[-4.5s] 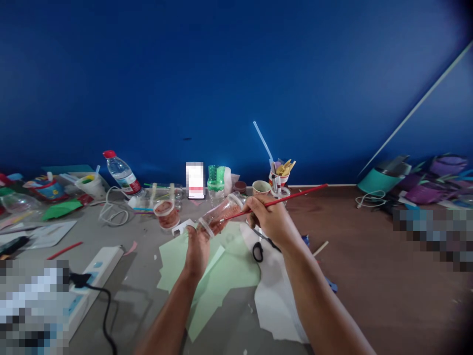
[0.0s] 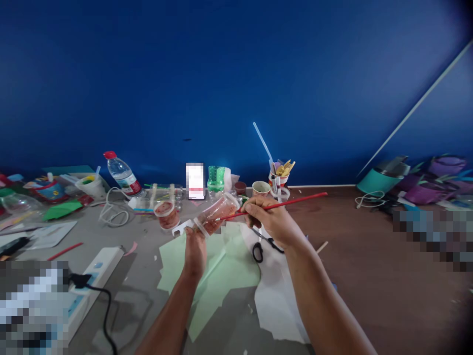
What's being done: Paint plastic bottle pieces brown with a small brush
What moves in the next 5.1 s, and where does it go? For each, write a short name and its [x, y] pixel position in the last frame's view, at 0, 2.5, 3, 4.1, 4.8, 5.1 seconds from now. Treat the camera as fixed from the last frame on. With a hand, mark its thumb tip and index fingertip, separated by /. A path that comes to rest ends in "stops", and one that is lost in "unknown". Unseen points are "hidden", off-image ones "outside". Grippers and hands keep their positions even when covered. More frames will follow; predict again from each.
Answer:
long red paintbrush: [273, 206] [292, 203] [296, 205] [296, 208] [289, 214] [296, 213]
right hand: [247, 205]/[246, 214] [261, 201]/[260, 206] [263, 202]/[261, 208] [259, 205]/[255, 207] [256, 210]/[248, 211] [258, 211]/[250, 212]

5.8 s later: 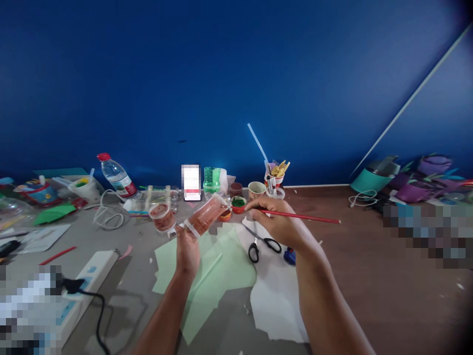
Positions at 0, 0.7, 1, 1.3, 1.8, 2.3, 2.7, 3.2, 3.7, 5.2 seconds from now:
clear plastic bottle piece: [207, 214] [208, 214] [208, 215] [205, 214] [205, 214] [218, 219] [225, 223] [221, 215] [213, 215] [206, 214]
long red paintbrush: [282, 214] [278, 215] [284, 214] [282, 213] [303, 207] [263, 208] [271, 208] [285, 203] [272, 218] [259, 237]
left hand: [175, 224]/[200, 213] [177, 225]/[202, 214] [177, 224]/[202, 214] [168, 220]/[192, 210] [167, 221]/[190, 210] [181, 232]/[204, 220] [188, 234]/[214, 225] [179, 222]/[213, 214] [180, 227]/[207, 215] [174, 226]/[200, 214]
right hand: [251, 211]/[243, 213] [249, 211]/[242, 211] [251, 211]/[243, 211] [251, 212]/[243, 213] [260, 201]/[252, 202] [244, 199]/[241, 196] [246, 202]/[244, 195] [260, 192]/[253, 186] [240, 213]/[227, 218] [224, 231]/[211, 231]

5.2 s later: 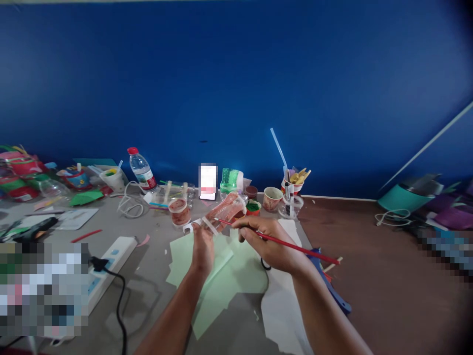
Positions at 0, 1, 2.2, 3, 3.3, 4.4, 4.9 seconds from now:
long red paintbrush: [281, 242] [296, 243] [300, 238] [307, 238] [307, 236] [301, 234] [303, 229]
right hand: [244, 231]/[231, 229] [253, 233]/[238, 232] [258, 229]/[245, 228] [262, 228]/[248, 225] [262, 227]/[249, 225] [263, 226]/[250, 222] [265, 220]/[254, 221]

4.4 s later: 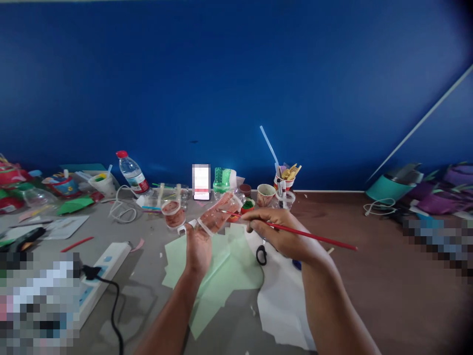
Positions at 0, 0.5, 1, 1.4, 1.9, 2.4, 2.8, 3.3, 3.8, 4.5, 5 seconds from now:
long red paintbrush: [291, 230] [293, 224] [288, 225] [290, 225] [287, 216] [293, 217] [291, 217] [287, 215] [290, 215] [291, 215] [289, 199]
left hand: [187, 221]/[216, 212] [186, 220]/[214, 209] [185, 219]/[212, 209] [183, 217]/[209, 209] [179, 220]/[202, 210] [182, 216]/[208, 207] [180, 218]/[205, 207] [182, 218]/[205, 207] [183, 214]/[206, 203] [184, 215]/[205, 205] [187, 217]/[206, 211]
right hand: [254, 224]/[242, 220] [257, 218]/[246, 219] [258, 217]/[246, 214] [258, 217]/[246, 216] [258, 212]/[248, 211] [261, 209]/[250, 208] [260, 209]/[249, 207] [260, 208]/[249, 205] [261, 210]/[249, 209] [262, 209]/[252, 210] [265, 201]/[261, 200]

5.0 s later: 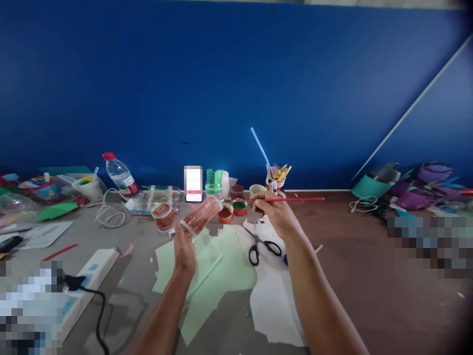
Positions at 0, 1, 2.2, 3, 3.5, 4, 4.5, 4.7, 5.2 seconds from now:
long red paintbrush: [278, 199] [255, 199] [255, 201] [259, 200] [267, 199] [276, 198] [265, 195] [251, 199] [245, 203]
right hand: [255, 201]/[251, 200] [241, 203]/[236, 205] [243, 202]/[241, 207] [251, 198]/[250, 207] [252, 199]/[252, 208] [261, 193]/[259, 199] [257, 192]/[254, 197] [245, 196]/[242, 201] [239, 200]/[237, 207]

